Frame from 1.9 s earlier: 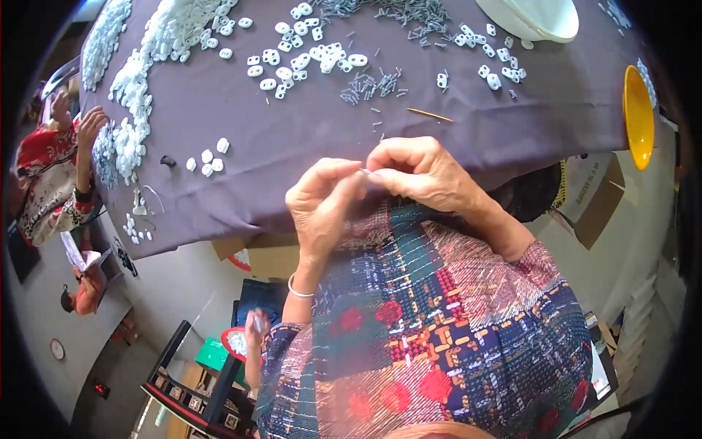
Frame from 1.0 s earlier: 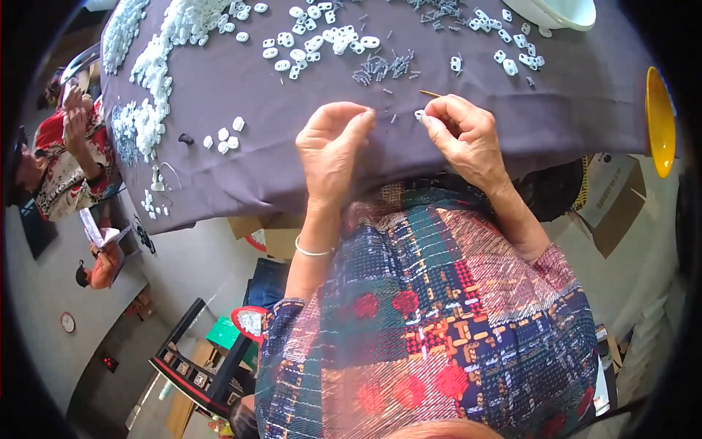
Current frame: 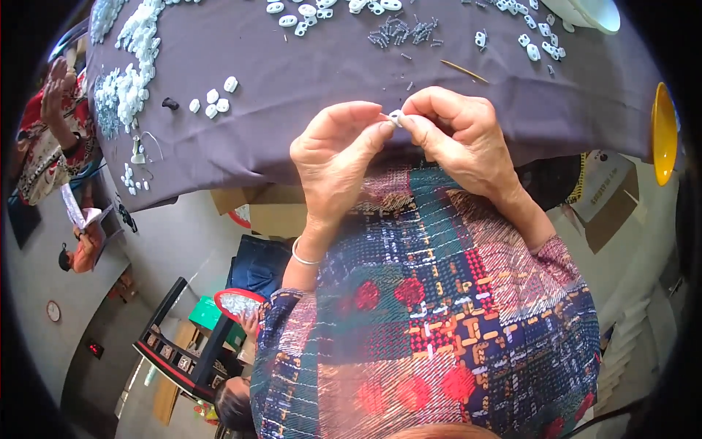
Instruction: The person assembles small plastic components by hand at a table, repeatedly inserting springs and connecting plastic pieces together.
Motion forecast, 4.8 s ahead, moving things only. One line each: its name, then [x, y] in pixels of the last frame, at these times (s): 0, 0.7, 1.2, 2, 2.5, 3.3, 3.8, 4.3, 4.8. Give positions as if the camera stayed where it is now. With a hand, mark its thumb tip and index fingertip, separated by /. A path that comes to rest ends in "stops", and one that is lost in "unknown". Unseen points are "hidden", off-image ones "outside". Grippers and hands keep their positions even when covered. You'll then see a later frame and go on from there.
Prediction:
small white plastic insert with hole: [396, 117] [395, 110] [393, 99] [404, 93] [401, 89] [402, 90] [405, 92] [395, 101] [396, 104]
small metal spring: [385, 115] [391, 113] [393, 107] [395, 98] [393, 95] [393, 95] [396, 97] [387, 107] [388, 109]
white oval plastic shell: [287, 21] [287, 21] [287, 21] [284, 22] [329, 79] [345, 105] [369, 106] [377, 114] [377, 114]
left hand: [384, 127]/[375, 106] [382, 117]/[389, 112] [386, 109]/[390, 106] [287, 28]/[275, 23] [329, 82]/[329, 71] [343, 108]/[341, 95] [361, 110]/[359, 100] [362, 116]/[367, 108] [363, 118]/[367, 108]
right hand: [406, 119]/[406, 116] [403, 108]/[399, 112] [401, 104]/[399, 107] [408, 93]/[408, 97] [406, 90]/[406, 94] [407, 91]/[405, 93] [409, 91]/[408, 95] [401, 102]/[399, 103] [402, 104]/[401, 104]

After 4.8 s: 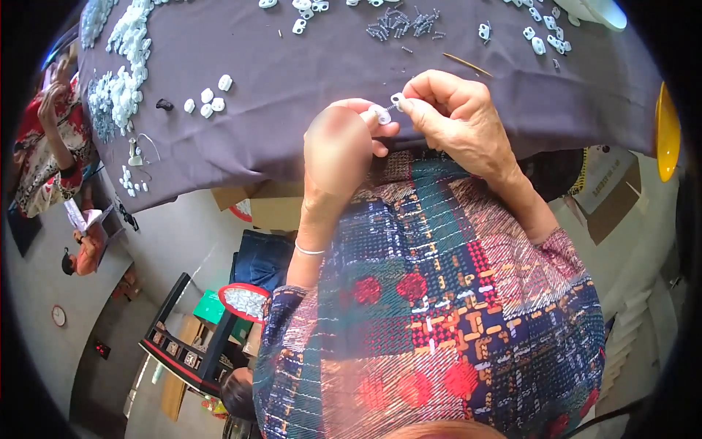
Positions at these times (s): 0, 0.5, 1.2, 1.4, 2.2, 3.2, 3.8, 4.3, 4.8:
small white plastic insert with hole: [398, 101] [396, 101] [393, 110] [391, 113] [389, 115] [383, 112] [385, 108] [387, 113] [387, 115]
right hand: [404, 102]/[403, 101] [403, 103]/[401, 103] [402, 110]/[401, 111] [401, 111]/[401, 113] [397, 111]/[396, 114] [387, 110]/[387, 107] [390, 121]/[397, 105] [389, 124]/[398, 113] [389, 125]/[397, 117]

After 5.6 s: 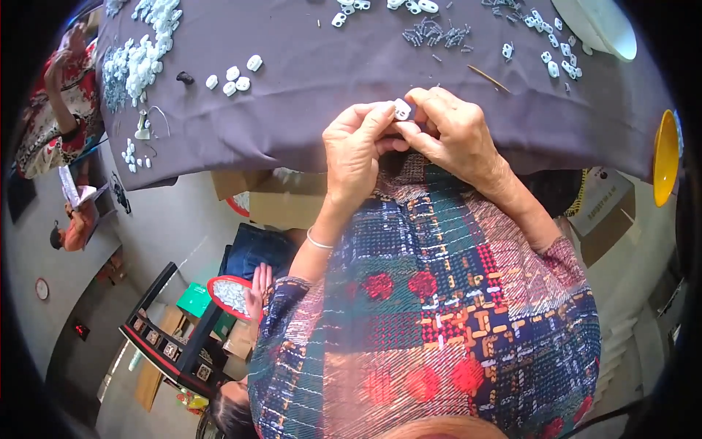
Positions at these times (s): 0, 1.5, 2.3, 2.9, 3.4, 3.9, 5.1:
small white plastic insert with hole: [403, 109] [405, 111] [401, 111] [402, 116] [407, 125] [402, 123] [221, 74]
white oval plastic shell: [401, 110] [404, 112] [398, 111] [398, 116] [405, 125] [399, 123] [221, 74]
left hand: [384, 105]/[391, 105] [382, 107]/[392, 108] [381, 114]/[389, 111] [383, 117]/[391, 119] [390, 123]/[394, 127] [391, 120]/[394, 124] [377, 48]/[369, 33]
right hand: [407, 125]/[412, 102] [407, 122]/[406, 95] [413, 122]/[402, 92] [406, 123]/[399, 104] [410, 130]/[406, 117] [409, 128]/[406, 115] [424, 123]/[422, 98]

